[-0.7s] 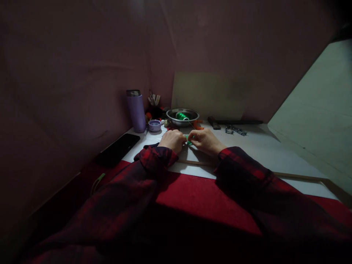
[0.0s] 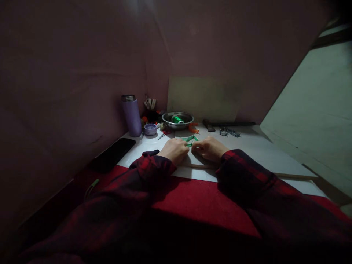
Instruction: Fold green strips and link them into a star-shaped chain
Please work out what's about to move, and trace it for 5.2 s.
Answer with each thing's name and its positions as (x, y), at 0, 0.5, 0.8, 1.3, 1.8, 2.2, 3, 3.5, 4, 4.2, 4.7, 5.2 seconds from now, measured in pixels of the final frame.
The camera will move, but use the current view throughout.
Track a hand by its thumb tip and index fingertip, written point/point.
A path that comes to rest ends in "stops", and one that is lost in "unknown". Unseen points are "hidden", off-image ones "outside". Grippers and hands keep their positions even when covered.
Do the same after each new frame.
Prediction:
left hand: (185, 150)/(185, 153) (181, 144)/(182, 144) (182, 144)/(183, 144) (180, 142)/(182, 143) (182, 140)/(181, 138) (184, 140)/(180, 138) (180, 139)/(179, 136) (183, 140)/(183, 141) (185, 147)/(182, 145) (185, 148)/(182, 144) (186, 147)/(182, 144) (184, 146)/(185, 145)

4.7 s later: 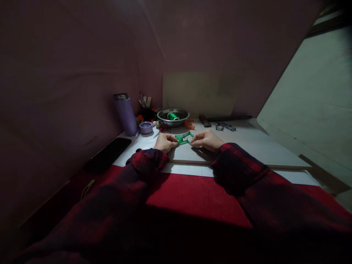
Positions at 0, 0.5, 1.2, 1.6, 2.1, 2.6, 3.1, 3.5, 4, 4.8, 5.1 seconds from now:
left hand: (181, 144)/(177, 141) (179, 143)/(180, 142) (179, 143)/(182, 143) (179, 143)/(182, 143) (179, 143)/(183, 143) (179, 143)/(183, 143) (178, 143)/(183, 143) (183, 141)/(186, 140) (182, 142)/(186, 140) (174, 138)/(180, 138) (174, 139)/(181, 138)
right hand: (191, 145)/(192, 145) (190, 145)/(192, 145) (191, 138)/(199, 145) (191, 139)/(198, 141) (193, 136)/(193, 138) (188, 137)/(189, 139) (194, 142)/(190, 143) (196, 143)/(189, 143) (197, 144)/(188, 142) (197, 142)/(194, 144) (199, 142)/(196, 145)

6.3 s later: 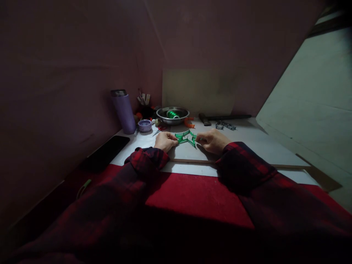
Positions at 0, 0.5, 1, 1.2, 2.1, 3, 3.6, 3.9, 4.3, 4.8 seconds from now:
left hand: (178, 143)/(176, 141) (179, 144)/(176, 141) (180, 143)/(176, 141) (179, 142)/(177, 138) (184, 144)/(192, 139) (184, 145)/(194, 143) stops

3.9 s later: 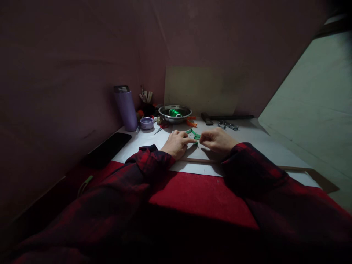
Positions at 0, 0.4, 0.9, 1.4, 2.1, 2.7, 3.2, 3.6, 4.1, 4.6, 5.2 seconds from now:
left hand: (186, 143)/(196, 142) (186, 143)/(197, 142) (186, 143)/(196, 142) (185, 144)/(196, 141) (186, 142)/(196, 142) (189, 142)/(196, 143) (190, 144)/(196, 144) (191, 144)/(197, 146) (188, 142)/(195, 145) (192, 144)/(197, 144) (176, 133)/(180, 131)
right hand: (204, 142)/(201, 145) (203, 141)/(201, 144) (205, 140)/(202, 143) (203, 144)/(201, 147) (197, 144)/(203, 144) (199, 143)/(204, 144) (200, 144)/(204, 144) (200, 144)/(205, 144) (200, 143)/(204, 144) stops

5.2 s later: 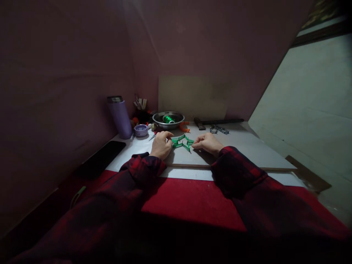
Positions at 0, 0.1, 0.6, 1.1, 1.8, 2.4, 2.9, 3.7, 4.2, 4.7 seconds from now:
left hand: (169, 139)/(173, 137) (170, 139)/(174, 138) (180, 145)/(184, 145) (179, 145)/(187, 144) (184, 146)/(190, 147) (180, 145)/(188, 143) stops
right hand: (192, 146)/(194, 146) (192, 146)/(194, 146) (189, 143)/(191, 144) (190, 139)/(190, 140) (187, 140)/(187, 142) (193, 144)/(190, 145) stops

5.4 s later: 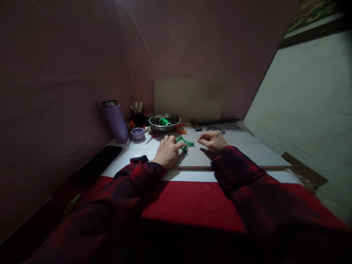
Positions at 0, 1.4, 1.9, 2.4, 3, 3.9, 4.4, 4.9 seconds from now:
left hand: (178, 148)/(186, 146) (192, 150)/(193, 146) (191, 149)/(193, 147) (191, 149)/(193, 146) (191, 150)/(195, 146) (189, 138)/(196, 140) (185, 136)/(188, 138) (181, 137)/(183, 138)
right hand: (198, 141)/(199, 143) (194, 138)/(193, 140) (197, 145)/(199, 146) (198, 145)/(199, 146) (198, 143)/(199, 145) (189, 129)/(191, 131) (186, 130)/(189, 133) (192, 136)/(188, 139)

